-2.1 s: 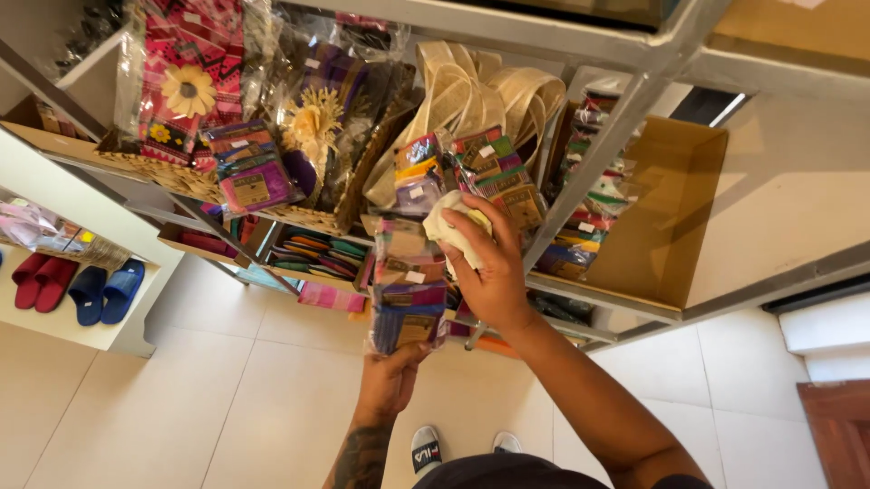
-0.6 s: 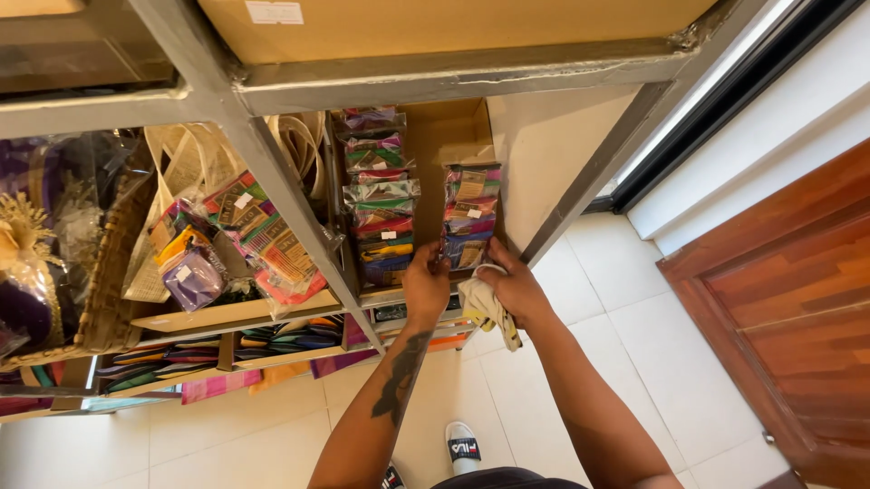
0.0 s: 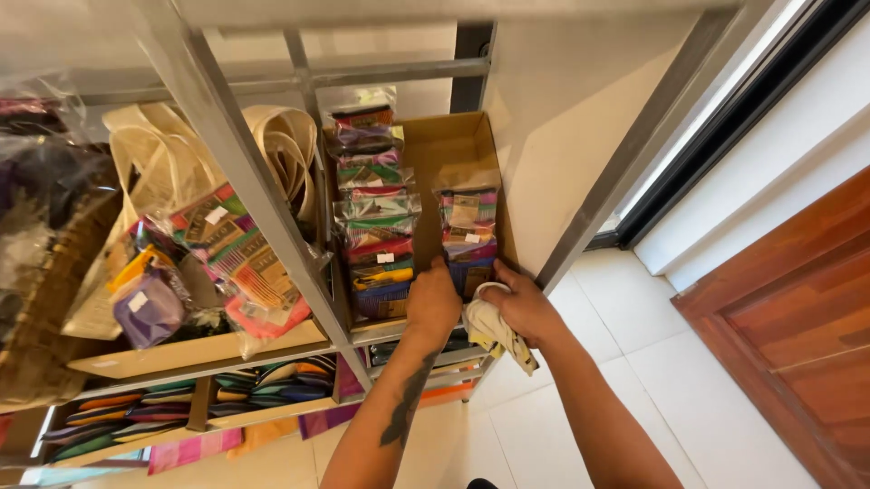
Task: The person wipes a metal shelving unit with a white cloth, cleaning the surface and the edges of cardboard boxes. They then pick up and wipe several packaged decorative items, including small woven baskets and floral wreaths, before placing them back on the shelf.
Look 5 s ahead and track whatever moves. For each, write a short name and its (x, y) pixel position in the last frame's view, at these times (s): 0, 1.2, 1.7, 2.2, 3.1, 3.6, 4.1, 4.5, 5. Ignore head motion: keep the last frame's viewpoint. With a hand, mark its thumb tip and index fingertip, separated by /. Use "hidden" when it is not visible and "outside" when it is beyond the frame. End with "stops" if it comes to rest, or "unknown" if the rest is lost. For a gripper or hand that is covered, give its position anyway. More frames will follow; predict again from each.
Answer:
white cloth: (495, 327) (492, 336) (325, 385) (96, 411) outside (182, 394) (477, 361) (493, 299) (482, 302)
pouch pack with magenta end: outside outside outside outside (73, 429) (217, 429) (416, 328) (462, 212) (458, 215)
left hand: (448, 287)/(439, 267) (455, 298)/(449, 270) (309, 396)/(311, 368) outside outside/(70, 462) outside/(211, 446) (412, 375)/(393, 327) (460, 262)/(444, 237) (451, 258)/(428, 229)
right hand: (483, 290)/(495, 263) (479, 300)/(474, 287) (316, 390)/(311, 356) (68, 426)/(74, 373) outside (211, 421)/(138, 411) (440, 338)/(446, 320) (477, 262)/(497, 232) (468, 268)/(472, 247)

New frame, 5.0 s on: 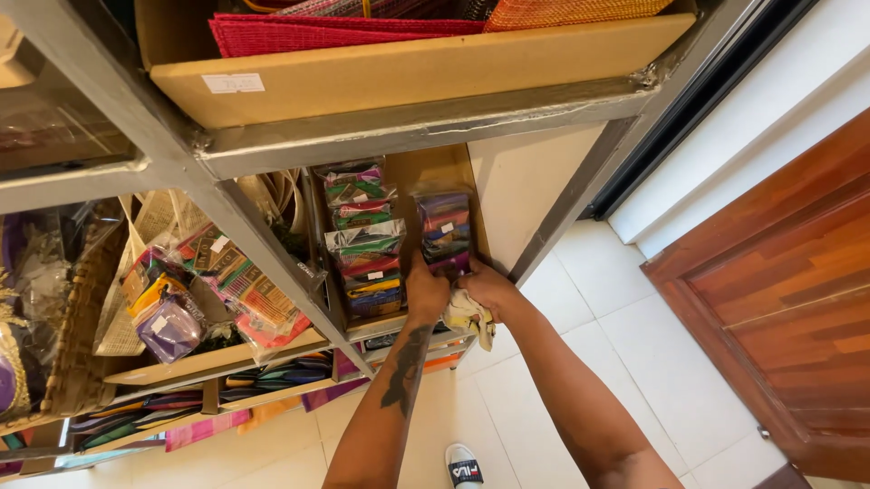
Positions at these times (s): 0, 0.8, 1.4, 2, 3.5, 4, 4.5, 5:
white cloth: (470, 314) (477, 326) (406, 377) (335, 393) (246, 447) (346, 412) (498, 401) (480, 347)
pouch pack with magenta end: (446, 231) (446, 236) (445, 195) stops
pouch pack with green stripes: (239, 272) (239, 272) (239, 272) (262, 272) (261, 389) (293, 431) (446, 319) (461, 258)
left hand: (440, 272)/(418, 244) (447, 288)/(417, 255) (390, 359)/(393, 339) (266, 308)/(247, 304) outside/(288, 446) (307, 476)/(295, 428) (430, 364)/(412, 322) (445, 286)/(429, 253)
right hand: (457, 283)/(460, 260) (467, 290)/(479, 262) (395, 398)/(392, 348) (336, 392)/(336, 347) outside (348, 409)/(335, 387) (467, 363)/(466, 342) (475, 299)/(490, 265)

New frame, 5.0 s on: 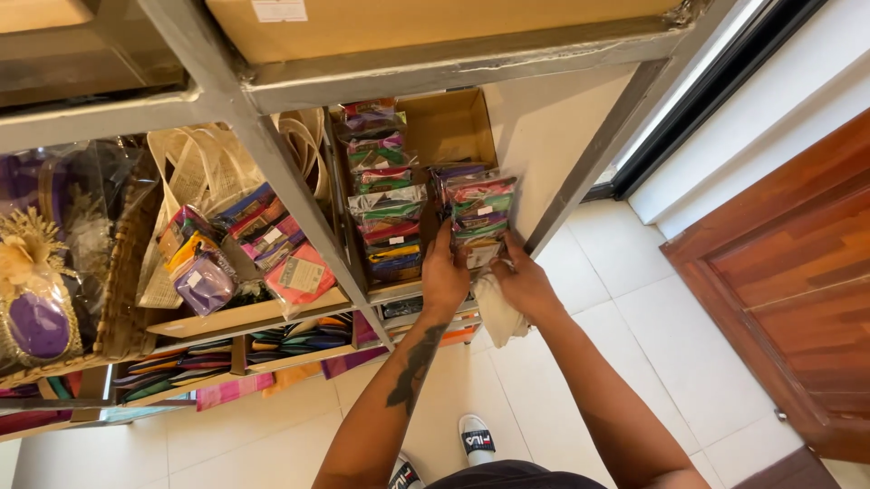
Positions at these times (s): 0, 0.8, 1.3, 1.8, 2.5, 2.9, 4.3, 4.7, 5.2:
white cloth: (498, 310) (498, 308) (492, 317) (459, 297) (357, 349) (376, 340) (290, 342) (416, 337) (524, 331)
pouch pack with green stripes: (481, 221) (473, 206) (477, 204) (475, 212) stops
pouch pack with coral end: (279, 247) (279, 247) (279, 247) (279, 247) (279, 247) (275, 237) (281, 424) (315, 378) (494, 269)
left hand: (464, 250)/(449, 217) (466, 243)/(448, 225) (467, 252)/(446, 221) (437, 276)/(458, 273) (308, 300)/(300, 301) (315, 277)/(311, 271) (342, 430)/(316, 371) (360, 403)/(340, 355) (479, 292)/(464, 254)
right hand: (494, 263)/(509, 231) (489, 263)/(498, 238) (483, 273)/(488, 233) (452, 306)/(462, 267) (355, 362)/(354, 315) (370, 350)/(375, 305) (315, 366)/(272, 336) (411, 335)/(410, 312) (508, 286)/(509, 271)

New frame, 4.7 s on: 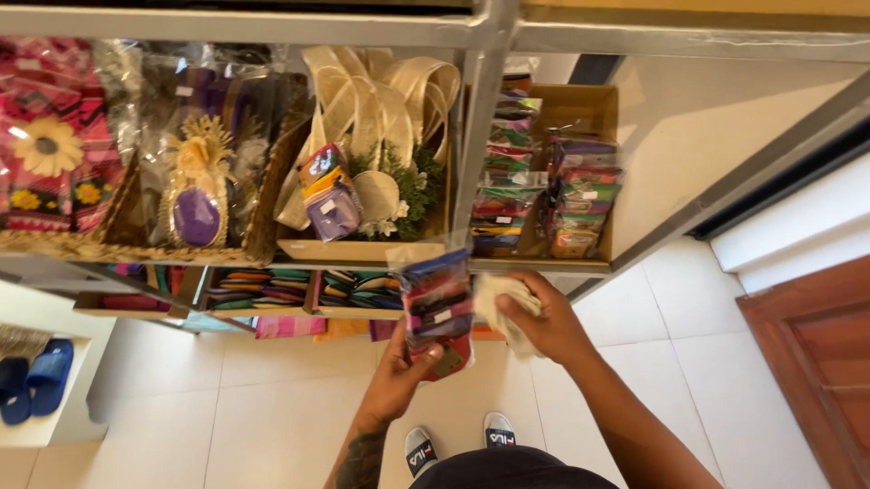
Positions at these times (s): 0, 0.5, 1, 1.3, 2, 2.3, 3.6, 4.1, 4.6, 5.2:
white cloth: (503, 307) (609, 326) (581, 299) (575, 292) (581, 282) (575, 278) (565, 278) (568, 283) (568, 276) (573, 281)
pouch pack with coral end: (438, 310) (607, 253) (589, 208) (580, 204) (586, 202) (579, 189) (572, 189) (578, 198) (579, 198) (575, 209)
left hand: (440, 355)/(427, 308) (572, 278)/(564, 239) (565, 240)/(549, 198) (574, 233)/(542, 189) (576, 230)/(538, 180) (578, 210)/(541, 171) (573, 208)/(543, 179) (572, 223)/(531, 181) (575, 222)/(536, 170) (556, 234)/(532, 192)
right hand: (501, 303)/(500, 283) (603, 279)/(602, 267) (581, 250)/(604, 218) (581, 231)/(592, 230) (591, 227)/(612, 208) (586, 219)/(591, 220) (573, 225)/(595, 205) (579, 235)/(599, 217) (580, 234)/(610, 209) (585, 249)/(600, 230)

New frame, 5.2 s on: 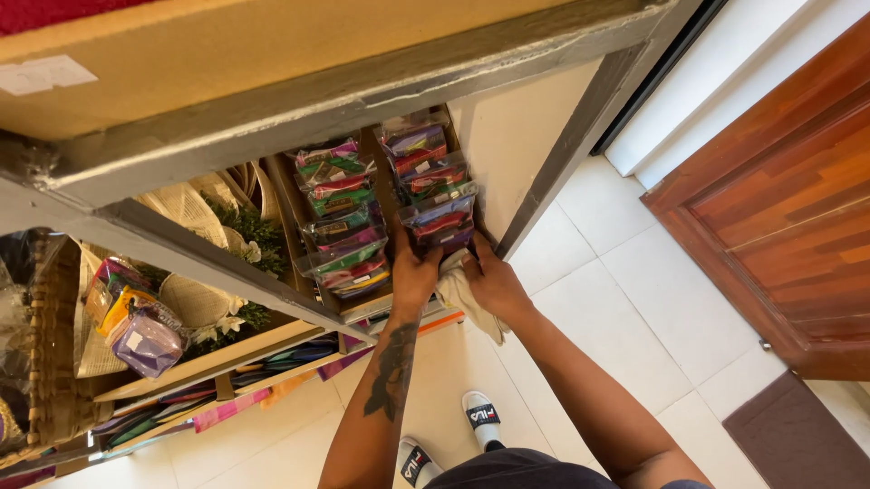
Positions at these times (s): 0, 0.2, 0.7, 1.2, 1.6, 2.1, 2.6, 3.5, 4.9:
white cloth: (468, 293) (464, 292) (472, 299) (459, 295) (448, 296) (443, 291) (444, 298) (446, 357) (372, 353)
pouch pack with coral end: (442, 221) (438, 198) (437, 208) (438, 242) (419, 254) (419, 229) (407, 243) (402, 230) (402, 230)
purple and yellow pouch pack: (135, 319) (135, 319) (135, 319) (135, 319) (135, 319) (135, 319) (135, 319) (135, 319) (330, 410)
rainbow striped pouch pack: (349, 266) (349, 266) (349, 266) (349, 266) (341, 255) (343, 242) (358, 243) (378, 246) (378, 246)
left hand: (437, 249)/(398, 213) (440, 228)/(406, 206) (442, 237)/(396, 217) (411, 333)/(397, 315) (387, 278)/(358, 247) (398, 276)/(355, 236) (406, 280)/(364, 246) (379, 351)/(357, 333) (348, 446)/(332, 418)
right hand: (467, 258)/(477, 229) (457, 242)/(476, 213) (462, 256)/(476, 222) (459, 265)/(471, 254) (446, 259)/(458, 250) (424, 249)/(464, 229) (433, 263)/(459, 250) (438, 308)/(434, 317) (371, 349)/(369, 314)

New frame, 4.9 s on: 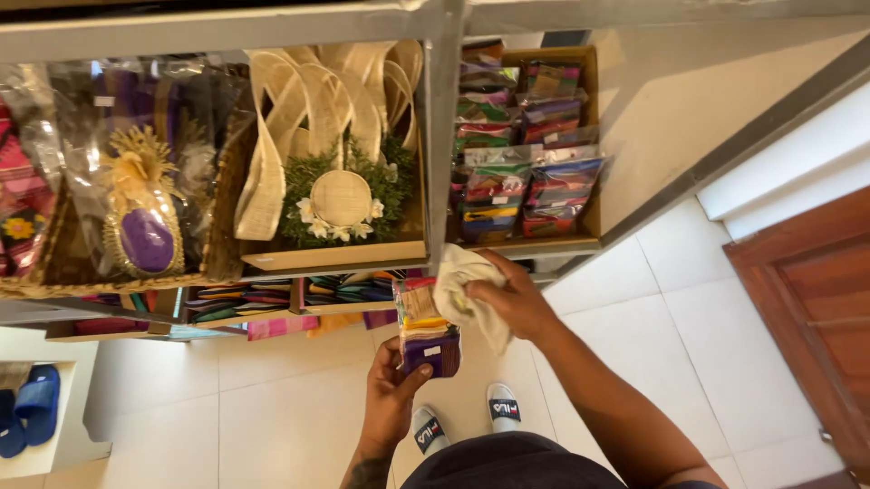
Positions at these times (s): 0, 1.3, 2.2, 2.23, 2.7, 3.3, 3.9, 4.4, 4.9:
white cloth: (469, 292) (566, 267) (556, 258) (556, 260) (567, 275) (552, 275) (557, 278) (557, 269) (558, 267)
purple and yellow pouch pack: (427, 327) (556, 204) (568, 177) (567, 177) (564, 188) (573, 207) (578, 212) (547, 213) (555, 209)
rainbow striped pouch pack: (492, 197) (484, 184) (478, 193) (477, 192) (480, 199) (458, 171) (481, 189) (469, 182) (472, 190)
left hand: (427, 368)/(417, 339) (529, 239)/(521, 204) (529, 215)/(561, 181) (528, 216)/(561, 182) (539, 233)/(565, 202) (493, 229)/(516, 181) (513, 241)/(513, 205) (512, 216)/(467, 171) (519, 223)/(462, 180)
right hand: (471, 286)/(473, 256) (565, 225)/(573, 219) (563, 215)/(591, 197) (563, 216)/(587, 204) (572, 237)/(589, 227) (563, 236)/(562, 236) (560, 240)/(564, 243) (555, 231)/(573, 210) (564, 222)/(578, 207)

